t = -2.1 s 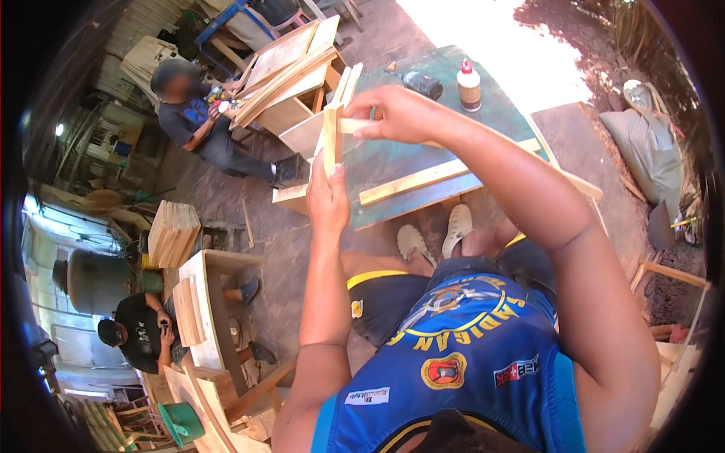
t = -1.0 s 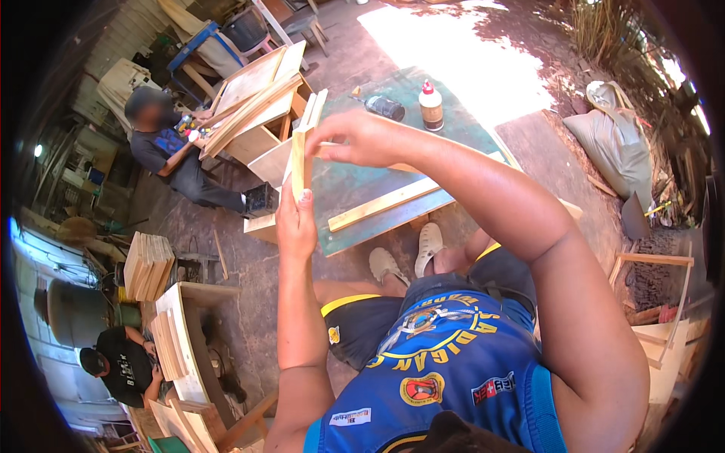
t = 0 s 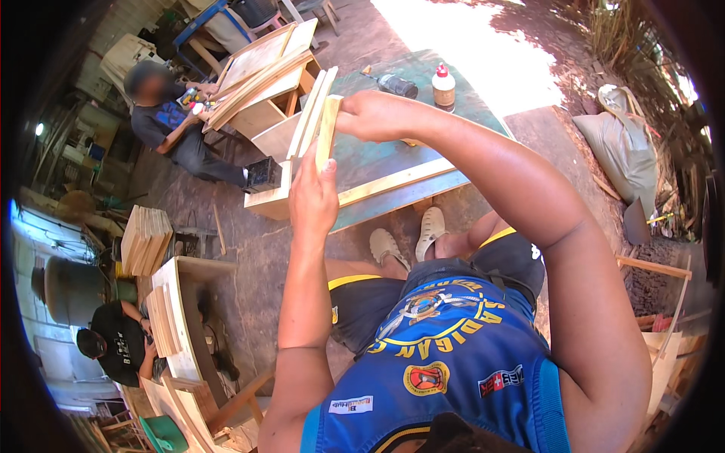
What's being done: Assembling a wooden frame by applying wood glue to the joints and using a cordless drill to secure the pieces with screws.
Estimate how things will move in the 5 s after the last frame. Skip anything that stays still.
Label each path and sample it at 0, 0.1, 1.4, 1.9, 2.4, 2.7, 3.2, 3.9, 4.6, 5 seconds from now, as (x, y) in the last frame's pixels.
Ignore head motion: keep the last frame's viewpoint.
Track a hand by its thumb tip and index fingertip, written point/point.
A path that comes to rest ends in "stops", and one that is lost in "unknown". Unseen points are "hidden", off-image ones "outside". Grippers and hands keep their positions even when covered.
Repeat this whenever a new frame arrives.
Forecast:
L-shaped wooden frame piece (flat slat with leg): (326, 134) (326, 133) (360, 238) (342, 252) (338, 236) (335, 244) (387, 197) (395, 151) (380, 146) (378, 136)
left hand: (328, 159)/(318, 144) (329, 160)/(318, 142) (370, 169)/(383, 178) (366, 181)/(380, 198) (328, 243)/(321, 248) (321, 253)/(310, 258) (323, 241)/(305, 225) (341, 191)/(329, 171) (307, 161)/(300, 156) (308, 163)/(303, 160)
right hand: (335, 117)/(346, 125) (334, 117)/(345, 121) (380, 149)/(388, 146) (372, 161)/(372, 149) (373, 176)/(387, 169) (361, 162)/(368, 166) (467, 90)/(473, 107) (510, 78)/(512, 90) (504, 95)/(504, 97) (501, 103)/(504, 93)

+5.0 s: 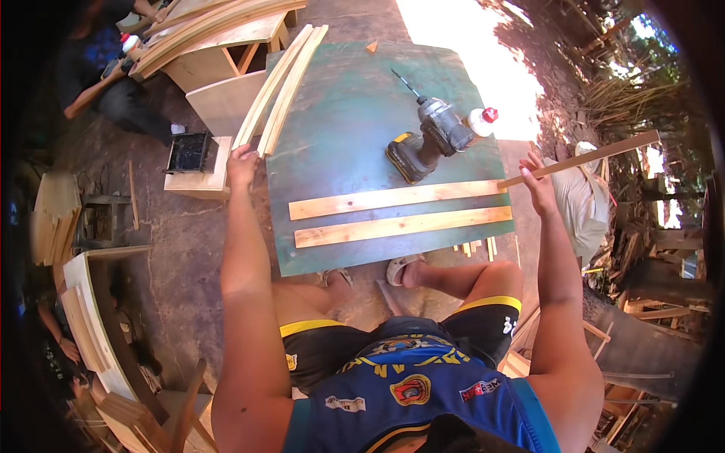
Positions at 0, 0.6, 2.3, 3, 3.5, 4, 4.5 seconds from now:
L-shaped wooden frame piece (flat slat with leg): (402, 196) (417, 247) stops
square wooden stick: (270, 84) (203, 149) (192, 416) (267, 367) (331, 341) (341, 356) (333, 362)
wood glue bottle with red cap: (478, 125) (478, 125) hidden (525, 425) outside outside outside
left hand: (257, 153)/(250, 146) (164, 195)/(148, 188) (219, 418)/(197, 404) (308, 390)/(291, 398) (370, 381)/(360, 370) (378, 408)/(367, 400) (373, 416)/(364, 410)
right hand: (525, 171)/(528, 156) (512, 202)/(521, 206) unknown

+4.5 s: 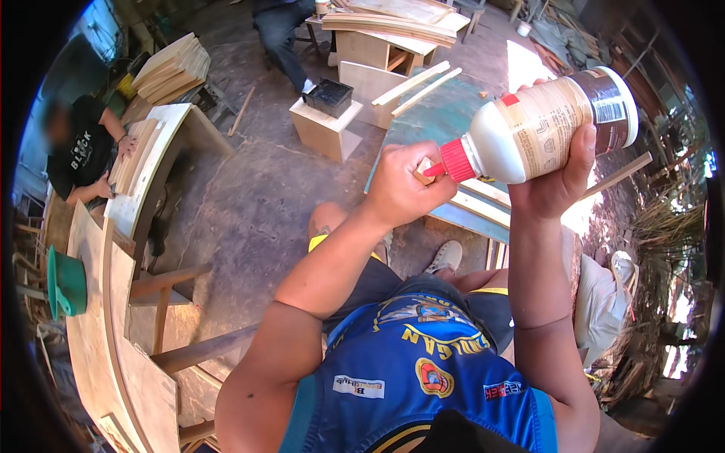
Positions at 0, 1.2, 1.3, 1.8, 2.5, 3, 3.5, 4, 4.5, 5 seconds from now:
square wooden stick: (425, 171) (428, 170) (429, 170) (380, 141) (350, 138) (346, 121) (362, 105) (379, 126) (368, 124) (345, 129)
wood glue bottle with red cap: (542, 128) (542, 121) (552, 115) (584, 140) (542, 183) (533, 170) stops
left hand: (452, 179)/(452, 161) (456, 174)/(440, 175) (455, 178)/(439, 179) (414, 145)/(400, 143) (319, 81)/(316, 83) (364, 68)/(353, 93) (413, 94)/(402, 101) (421, 129)/(413, 120) (413, 121)/(406, 110) (392, 135)/(381, 132)
right hand: (593, 132)/(555, 82) (592, 113)/(553, 74) (605, 115)/(571, 76) (599, 114)/(587, 110) (521, 186)/(524, 178) (507, 192)/(507, 182) (469, 119)/(424, 40) (477, 145)/(396, 85) (448, 145)/(380, 85) (419, 125)/(341, 88)

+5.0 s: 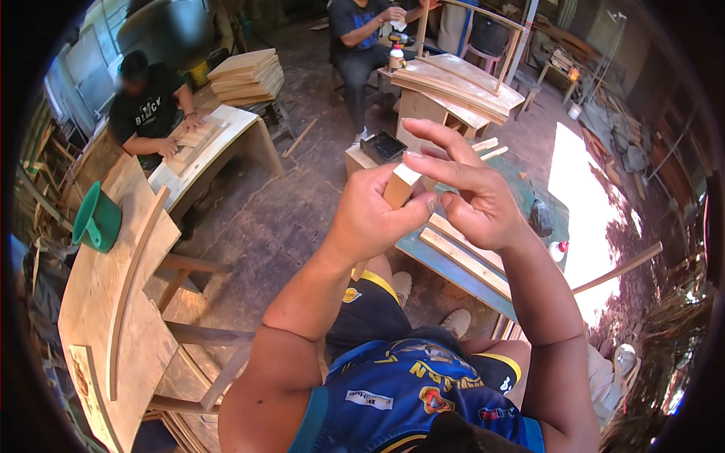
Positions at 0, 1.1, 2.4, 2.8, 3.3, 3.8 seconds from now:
L-shaped wooden frame piece (flat slat with leg): (467, 243) (467, 243) (467, 243) (467, 243) (467, 243) (520, 260)
square wooden stick: (399, 188) (349, 194) (348, 195) (362, 186) (372, 179) (327, 200)
left hand: (432, 202)/(425, 197) (344, 161)/(345, 170) (358, 188)/(357, 195) (370, 179)/(368, 188) (388, 175)/(385, 177) (342, 187)/(336, 190)
right hand: (453, 198)/(405, 161) (484, 292)/(464, 290) (387, 158)/(389, 161) (402, 151)/(402, 152) (496, 278)/(492, 271) (510, 285)/(523, 275)

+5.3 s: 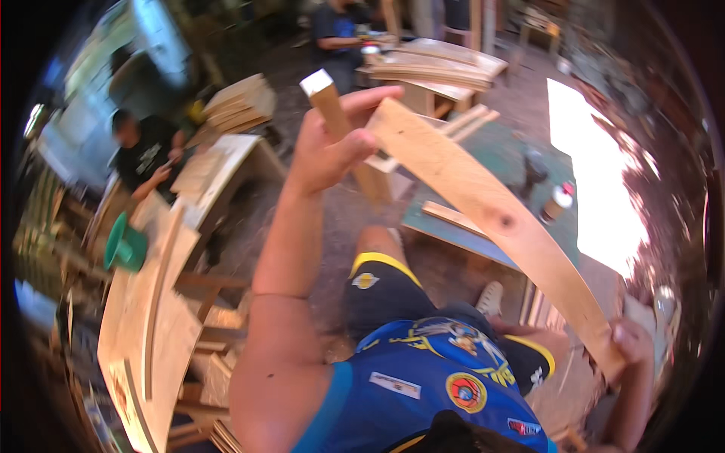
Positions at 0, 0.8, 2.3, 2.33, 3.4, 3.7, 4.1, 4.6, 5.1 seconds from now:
L-shaped wooden frame piece (flat slat with leg): (502, 217) (379, 156) (414, 214) (413, 214) (418, 258) (415, 266) (402, 265) stops
square wooden stick: (342, 134) (281, 151) (416, 186) (416, 186) (415, 236) (415, 240) (407, 235) (403, 232) (402, 229)
left hand: (376, 138)/(390, 90) (180, 88)/(244, 49) (446, 211)/(445, 176) (445, 211)/(444, 176) (430, 251)/(430, 229) (426, 253)/(427, 234) (411, 253)/(407, 237) (410, 247)/(407, 236) (409, 245)/(408, 230)
right hand: (616, 331)/(603, 337) (507, 238)/(490, 275) (464, 221)/(468, 215) (463, 221)/(468, 216) (434, 246)/(438, 251) (430, 249)/(431, 257) (420, 251)/(423, 252) (416, 246)/(415, 251) (519, 199)/(534, 195)

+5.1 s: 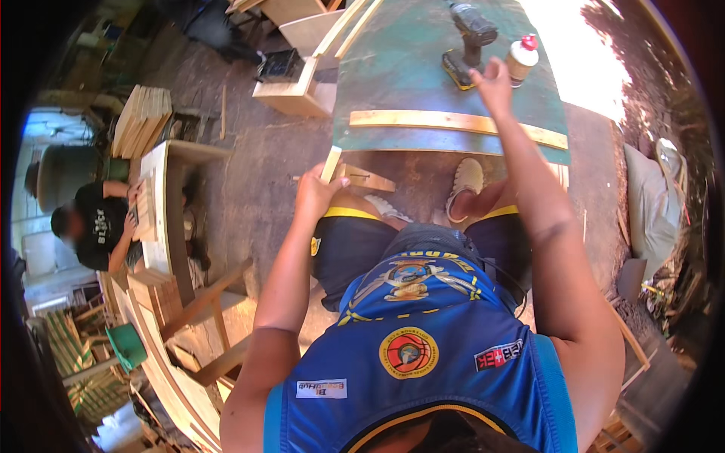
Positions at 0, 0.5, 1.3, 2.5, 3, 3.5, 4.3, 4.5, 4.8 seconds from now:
square wooden stick: (330, 168) (327, 169) (325, 164) (321, 166) (321, 167) (322, 167) (333, 163) (326, 163) (266, 210)
cordless drill: (469, 43) (500, 46) (439, 189) (435, 188) stops
left hand: (346, 182)/(338, 164) (343, 182)/(334, 166) (344, 179)/(337, 161) (341, 182)/(331, 166) (342, 180)/(332, 166) (344, 180)/(334, 164) (352, 180)/(338, 166) (346, 178)/(335, 163) (320, 186)/(308, 183)
right hand: (466, 70)/(484, 59) (488, 51)/(487, 48) (438, 204)/(429, 184) (433, 205)/(424, 188) (432, 205)/(422, 189) (427, 205)/(416, 188) (426, 201)/(418, 186) stops

